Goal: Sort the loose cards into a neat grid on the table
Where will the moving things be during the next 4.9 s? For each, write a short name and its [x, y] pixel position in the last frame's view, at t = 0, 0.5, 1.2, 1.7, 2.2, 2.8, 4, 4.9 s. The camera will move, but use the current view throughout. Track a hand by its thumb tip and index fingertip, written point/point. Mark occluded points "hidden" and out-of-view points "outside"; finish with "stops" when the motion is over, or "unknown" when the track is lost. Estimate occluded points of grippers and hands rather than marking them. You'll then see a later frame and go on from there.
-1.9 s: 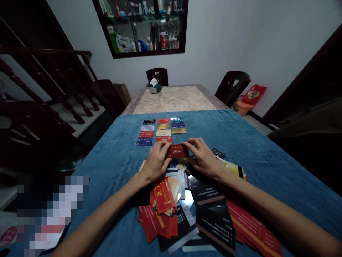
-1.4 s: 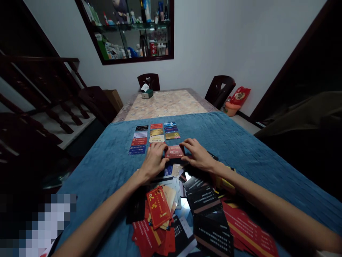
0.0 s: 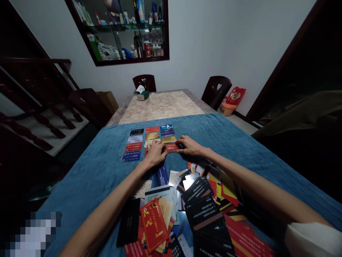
black card with white text: [196, 191] [196, 191] [196, 191] [196, 191] [196, 191] [196, 186] [194, 188] [190, 187]
left hand: [166, 153]/[166, 150] [167, 152]/[167, 151] [165, 154]/[166, 153] [165, 159]/[168, 155] [193, 195]/[192, 184] [191, 200]/[192, 187] [189, 208]/[190, 196] [189, 210]/[188, 201]
right hand: [177, 152]/[175, 146] [176, 151]/[175, 146] [176, 151]/[176, 147] [181, 152]/[178, 148] [192, 168]/[190, 169] [195, 183]/[192, 182] [198, 196]/[188, 180] unknown

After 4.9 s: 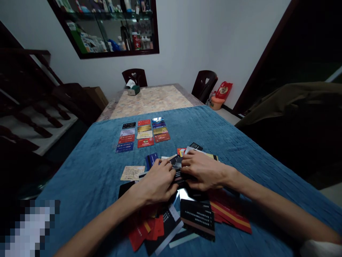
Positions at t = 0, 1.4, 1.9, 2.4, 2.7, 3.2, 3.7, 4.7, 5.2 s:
black card with white text: [178, 170] [175, 171] [175, 168] [174, 167] [170, 165] [165, 162] [160, 155] [135, 134] [127, 125]
left hand: [176, 185]/[176, 179] [167, 178]/[169, 178] [166, 172]/[168, 178] [162, 168]/[168, 172] [160, 162]/[165, 165] [156, 158]/[162, 160] [149, 155]/[155, 151] [127, 141]/[133, 131] [122, 131]/[125, 124]

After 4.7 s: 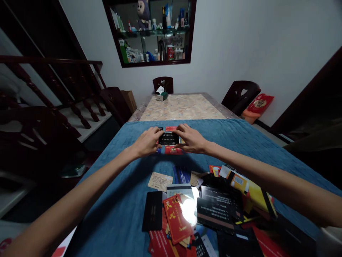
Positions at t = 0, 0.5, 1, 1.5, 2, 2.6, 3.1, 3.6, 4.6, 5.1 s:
black card with white text: [168, 138] [158, 128] stops
beige card: [160, 181] [160, 181] [160, 181] [160, 181] [160, 181] [160, 181] [160, 181] [160, 181] [165, 175] [166, 170]
left hand: [159, 144]/[165, 135] [152, 133]/[156, 126] [151, 131]/[154, 127] [151, 132]/[153, 130] [151, 132]/[155, 130] [151, 130]/[154, 129] [155, 141]/[157, 142] unknown
right hand: [174, 145]/[171, 134] [164, 133]/[164, 126] [161, 131]/[161, 126] [162, 131]/[161, 128] [162, 132]/[161, 129] [163, 131]/[162, 129] [168, 141]/[167, 140] [169, 173]/[168, 169] [167, 181]/[171, 173] [174, 171]/[170, 171]

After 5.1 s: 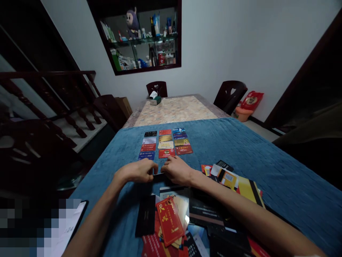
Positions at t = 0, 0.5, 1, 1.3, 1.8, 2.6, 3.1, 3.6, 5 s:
beige card: [158, 174] [158, 171] [156, 166] [155, 165] [154, 166] [157, 166] [155, 163] [161, 155] [165, 142]
left hand: [148, 177]/[154, 179] [147, 174]/[148, 176] [153, 175]/[151, 174] [154, 172]/[155, 170] [149, 168]/[153, 165] [151, 168]/[152, 167] [152, 163]/[150, 163] [155, 161]/[161, 150] unknown
right hand: [167, 174]/[164, 175] [169, 171]/[167, 171] [164, 164]/[159, 163] [155, 163]/[155, 160] [154, 164]/[152, 160] [164, 166]/[160, 161] [163, 162]/[159, 156] [167, 158]/[165, 149] [171, 148]/[171, 145]

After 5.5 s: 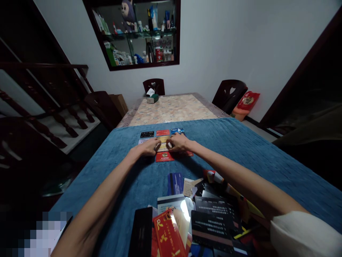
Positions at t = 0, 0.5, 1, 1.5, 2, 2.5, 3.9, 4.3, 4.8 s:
dark blue card: [176, 183] [176, 183] [176, 183] [176, 183] [176, 183] [176, 183] [167, 180] [168, 181] [167, 178]
left hand: [156, 150]/[158, 150] [154, 152]/[157, 150] [154, 152]/[157, 151] [153, 152]/[156, 153] [154, 151]/[159, 149] [159, 155]/[163, 153] [160, 185]/[163, 180] [158, 189]/[163, 184] [154, 183]/[158, 187]
right hand: [170, 151]/[168, 146] [170, 149]/[168, 146] [171, 149]/[169, 146] [169, 148]/[170, 147] [170, 148]/[170, 146] [177, 152]/[176, 148] [172, 192]/[175, 179] [174, 191]/[173, 179] [178, 179]/[173, 177]

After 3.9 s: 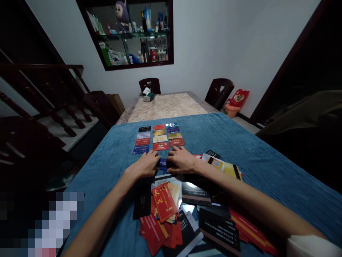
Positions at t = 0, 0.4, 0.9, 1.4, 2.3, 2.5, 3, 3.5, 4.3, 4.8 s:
dark blue card: [163, 164] [164, 165] [163, 162] [162, 158] [162, 156] [161, 155] [157, 150] [145, 141] [140, 149] [141, 151]
left hand: [157, 168]/[160, 165] [155, 170]/[159, 167] [152, 165]/[155, 168] [152, 161]/[155, 166] [152, 156]/[159, 158] [152, 155]/[158, 157] [147, 151]/[155, 148] [141, 149]/[144, 137] [135, 154]/[139, 145] [135, 156]/[140, 148]
right hand: [167, 172]/[169, 163] [169, 171]/[168, 163] [172, 162]/[168, 162] [172, 160]/[163, 154] [171, 156]/[164, 150] [170, 159]/[163, 149] [166, 150]/[162, 144] [154, 145]/[151, 137] [145, 152]/[147, 145] [146, 154]/[148, 149]

